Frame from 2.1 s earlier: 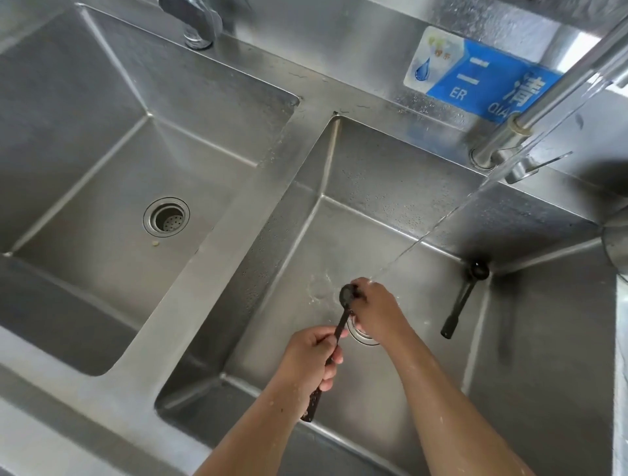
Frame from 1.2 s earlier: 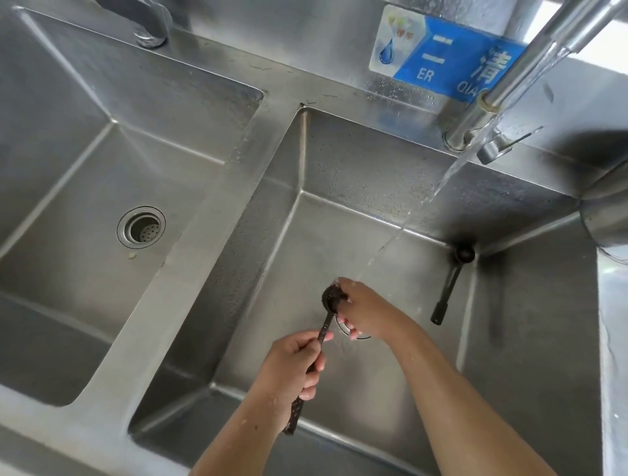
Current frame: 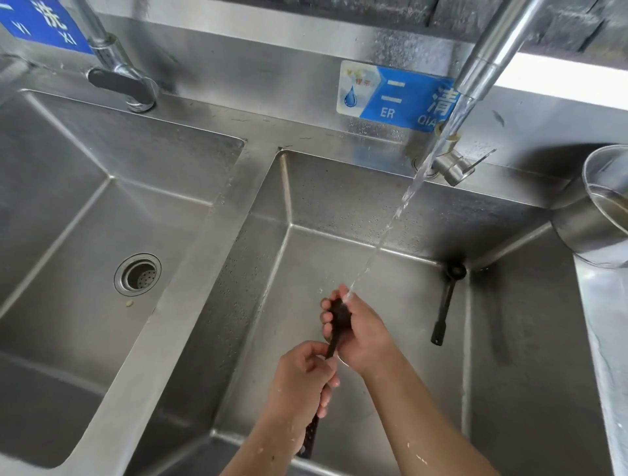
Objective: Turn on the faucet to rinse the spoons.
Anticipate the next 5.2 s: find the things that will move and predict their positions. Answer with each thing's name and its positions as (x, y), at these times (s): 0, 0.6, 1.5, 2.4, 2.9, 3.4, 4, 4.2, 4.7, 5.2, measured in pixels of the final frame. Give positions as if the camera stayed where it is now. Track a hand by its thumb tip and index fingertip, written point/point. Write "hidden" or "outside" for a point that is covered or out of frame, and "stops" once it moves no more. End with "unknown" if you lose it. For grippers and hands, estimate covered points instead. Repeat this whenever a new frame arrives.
dark brown long-handled spoon: (323, 378) (317, 362) (346, 332) (353, 266) (403, 369) (423, 298) (419, 295) (420, 295) (418, 296) (425, 292)
left hand: (331, 362)/(336, 358) (329, 333)/(334, 348) (339, 300)/(361, 311) (336, 308)/(356, 319) (407, 388)/(413, 405) (418, 320)/(424, 319) (415, 315)/(410, 323) (415, 315)/(410, 324) (415, 316)/(404, 323) (405, 291)/(405, 296)
right hand: (333, 290)/(329, 300) (343, 275)/(313, 282) (355, 269)/(341, 263) (380, 197)/(357, 192) (396, 303)/(401, 313) (421, 296)/(418, 294) (419, 284)/(421, 291) (421, 283)/(422, 290) (419, 283)/(422, 290) (431, 266)/(430, 265)

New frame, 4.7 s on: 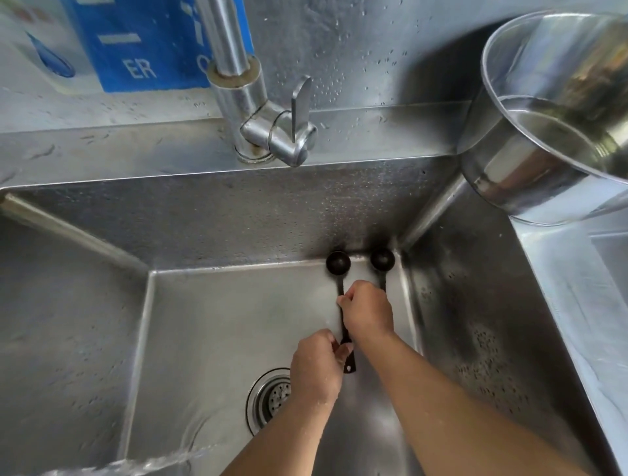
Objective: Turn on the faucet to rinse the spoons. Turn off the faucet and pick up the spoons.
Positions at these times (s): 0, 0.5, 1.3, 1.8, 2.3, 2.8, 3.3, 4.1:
steel faucet lever handle: (298, 130) (298, 130) (301, 123) (296, 124) (286, 112) (286, 112) (285, 108) (291, 124)
left hand: (346, 342)/(335, 358) (313, 327)/(315, 334) (240, 184)/(196, 130) (246, 196)/(197, 137) (245, 193)/(195, 133) (247, 196)/(198, 135) (250, 198)/(197, 138) (334, 316)/(314, 300)
right hand: (342, 292)/(348, 299) (335, 279)/(336, 276) (266, 128)/(294, 108) (274, 131)/(289, 139) (268, 123)/(290, 136) (270, 124)/(292, 138) (267, 123)/(290, 143) (383, 315)/(386, 326)

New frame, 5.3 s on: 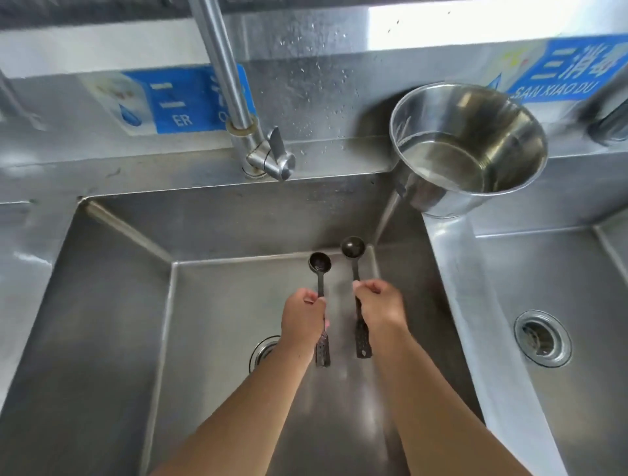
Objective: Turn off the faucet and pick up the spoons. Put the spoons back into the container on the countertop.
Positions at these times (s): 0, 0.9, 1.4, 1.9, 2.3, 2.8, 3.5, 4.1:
dark brown long-handled spoon: (321, 309) outside hidden hidden hidden hidden hidden hidden
right hand: (353, 283)/(351, 293) outside unknown

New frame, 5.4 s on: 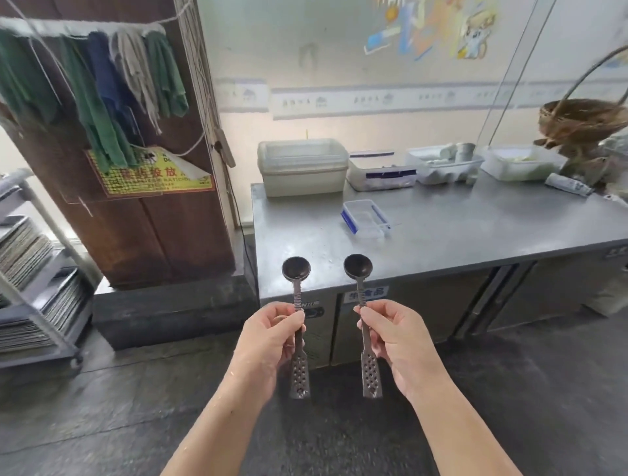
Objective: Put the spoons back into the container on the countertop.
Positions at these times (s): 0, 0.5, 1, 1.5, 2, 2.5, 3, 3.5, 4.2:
dark brown long-handled spoon: (298, 328) (338, 245) (390, 200) (373, 187) (369, 181) (369, 202) (363, 216) stops
dark brown long-handled spoon: (365, 326) (386, 247) (420, 202) (404, 187) (393, 181) (385, 204) (375, 214) stops
left hand: (303, 314)/(303, 316) (342, 237)/(341, 237) (392, 194)/(392, 194) (374, 183)/(374, 182) (370, 178)/(368, 177) (368, 201)/(368, 200) (362, 215)/(363, 213) (358, 217)/(360, 219) (356, 220)/(361, 218)
right hand: (360, 310)/(354, 314) (383, 234)/(379, 236) (417, 194)/(414, 194) (401, 184)/(399, 182) (392, 178)/(391, 178) (384, 202)/(383, 203) (373, 213)/(374, 212) stops

